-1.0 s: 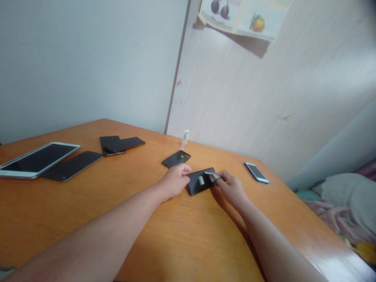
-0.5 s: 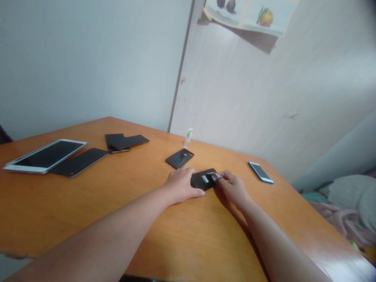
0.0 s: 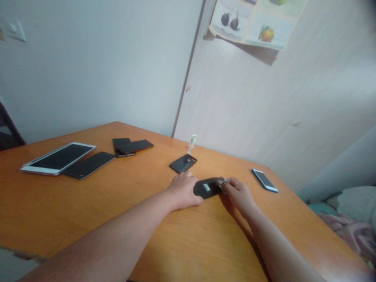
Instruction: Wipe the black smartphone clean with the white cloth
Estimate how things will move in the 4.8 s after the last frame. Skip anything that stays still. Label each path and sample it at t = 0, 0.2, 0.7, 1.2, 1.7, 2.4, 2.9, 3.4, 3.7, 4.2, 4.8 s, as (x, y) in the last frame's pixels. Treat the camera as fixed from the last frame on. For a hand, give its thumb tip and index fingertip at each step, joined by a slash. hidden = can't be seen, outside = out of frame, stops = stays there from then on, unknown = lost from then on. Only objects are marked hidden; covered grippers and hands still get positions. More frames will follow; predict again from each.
black smartphone with white label: (206, 188) (209, 193) (212, 197) (212, 197) (212, 197) (204, 195) (202, 195) (197, 190) (195, 192) stops
small white cloth: (222, 183) (222, 183) (210, 192) (208, 191) (214, 190) (205, 189) (201, 193) (189, 186) (193, 195) (194, 194) (199, 197)
left hand: (202, 201)/(199, 188) (195, 201)/(198, 187) (206, 179)/(206, 182) (211, 191)/(205, 190) (212, 193)/(212, 195) (196, 194)/(196, 182) (195, 204)/(196, 183) (194, 204)/(196, 174) (194, 203)/(196, 173) (193, 204)/(196, 173) (192, 203)/(197, 184)
right hand: (224, 183)/(223, 187) (225, 182)/(224, 187) (215, 190)/(213, 193) (217, 185)/(212, 185) (214, 184)/(216, 187) (209, 189)/(206, 189) (198, 207)/(191, 195) (190, 201)/(187, 189) (197, 208)/(190, 202) (197, 203)/(190, 204) (203, 211)/(196, 201)

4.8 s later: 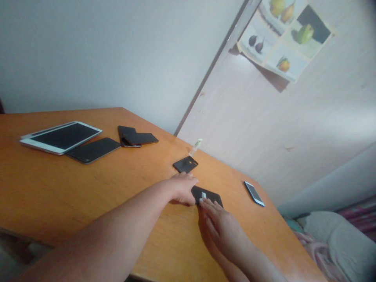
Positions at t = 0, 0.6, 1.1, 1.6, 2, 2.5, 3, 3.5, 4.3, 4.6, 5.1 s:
small white cloth: (201, 201) (208, 204) (211, 203) (215, 199) (215, 192) (218, 194) (213, 192) (209, 187) (220, 195) (204, 195) (208, 197)
left hand: (193, 205)/(198, 187) (198, 205)/(196, 193) (199, 205)/(197, 191) (198, 205)/(197, 192) (198, 204)/(197, 192) (198, 203)/(197, 192) (193, 203)/(198, 183) (193, 203)/(198, 179) (193, 205)/(198, 182) (194, 204)/(197, 184) (194, 203)/(198, 186)
right hand: (205, 215)/(198, 204) (212, 219)/(203, 210) (214, 215)/(206, 209) (216, 210)/(212, 206) (215, 200)/(212, 197) (216, 202)/(214, 198) (213, 197)/(211, 198) (206, 193)/(203, 192) (218, 199)/(214, 196) (200, 206)/(194, 199) (206, 208)/(200, 201)

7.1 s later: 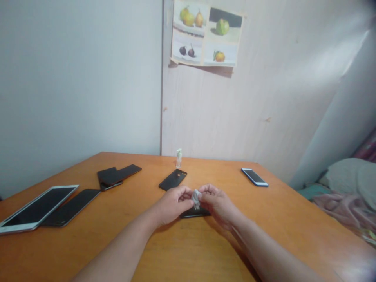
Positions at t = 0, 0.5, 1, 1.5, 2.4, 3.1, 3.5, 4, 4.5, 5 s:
small white cloth: (196, 197) (194, 198) (200, 200) (190, 192) (183, 196) (184, 196) (185, 210) (182, 203) (183, 195) (191, 198)
left hand: (196, 204)/(199, 198) (196, 200)/(192, 199) (200, 204)/(199, 202) (193, 194)/(188, 194) (185, 197)/(186, 198) (184, 197)/(185, 199) (184, 213)/(185, 214) (183, 204)/(182, 205) (185, 195)/(185, 197) (191, 199)/(192, 201)
right hand: (199, 196)/(203, 193) (196, 198)/(198, 199) (199, 196)/(200, 198) (204, 195)/(205, 187) (210, 218)/(210, 202) stops

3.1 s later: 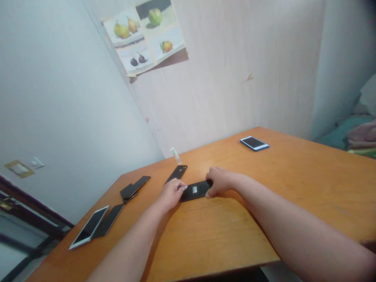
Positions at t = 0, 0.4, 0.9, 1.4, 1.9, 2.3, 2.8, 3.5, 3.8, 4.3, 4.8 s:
black smartphone with white label: (197, 190) (197, 190) (197, 190) (196, 190) (198, 190) (197, 189) (198, 189) (199, 189) (200, 190) (202, 190) (207, 187)
small white cloth: (184, 187) (185, 198) (183, 193) (183, 187) (190, 187) (192, 195) (194, 191) (201, 196) (199, 180) (202, 183) (208, 187)
left hand: (184, 188)/(186, 189) (184, 201)/(186, 202) (183, 194)/(184, 195) (185, 186)/(186, 188) (190, 188)/(192, 189) (192, 196)/(194, 199) (194, 193)/(197, 195) (201, 196)/(204, 200) (200, 182)/(202, 184) (202, 184)/(205, 187) (207, 188)/(210, 189)

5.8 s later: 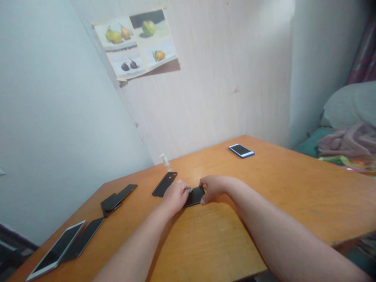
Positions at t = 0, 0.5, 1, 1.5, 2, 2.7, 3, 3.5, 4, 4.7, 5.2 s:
black smartphone with white label: (192, 197) (187, 199) (187, 199) (194, 198) (186, 199) (193, 197) (186, 199) (174, 201) (186, 199) (193, 197) (186, 200)
small white cloth: (190, 190) (182, 195) (176, 197) (195, 192) (172, 202) (194, 196) (169, 207) (201, 196) (169, 209) (196, 200) (172, 198)
left hand: (189, 191)/(191, 193) (182, 194)/(184, 196) (177, 197)/(179, 199) (194, 193)/(197, 196) (172, 203)/(174, 205) (194, 198)/(196, 200) (169, 207)/(171, 208) (202, 196)/(205, 198) (168, 211)/(171, 213) (195, 201)/(198, 202) (173, 199)/(176, 201)

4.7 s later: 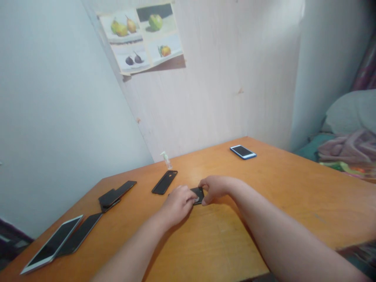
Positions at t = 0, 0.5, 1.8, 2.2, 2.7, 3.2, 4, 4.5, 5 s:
black smartphone with white label: (193, 196) (186, 198) (185, 200) (184, 200) (183, 200) (186, 200) (181, 201) (184, 201) (189, 199)
small white cloth: (196, 199) (172, 196) (171, 197) (173, 196) (174, 197) (181, 201) (176, 193) (179, 196) (187, 202)
left hand: (195, 200)/(198, 201) (173, 197)/(176, 199) (170, 197)/(173, 197) (173, 196)/(176, 196) (175, 197)/(177, 197) (181, 200)/(184, 199) (174, 195)/(179, 193) (179, 197)/(183, 196) (185, 202)/(190, 201)
right hand: (206, 206)/(200, 192) (206, 205)/(199, 189) (200, 206)/(195, 192) (201, 206)/(194, 191) (198, 206)/(191, 192) (199, 207)/(191, 192) (197, 206)/(188, 193) (199, 207)/(192, 192) (201, 206)/(194, 191)

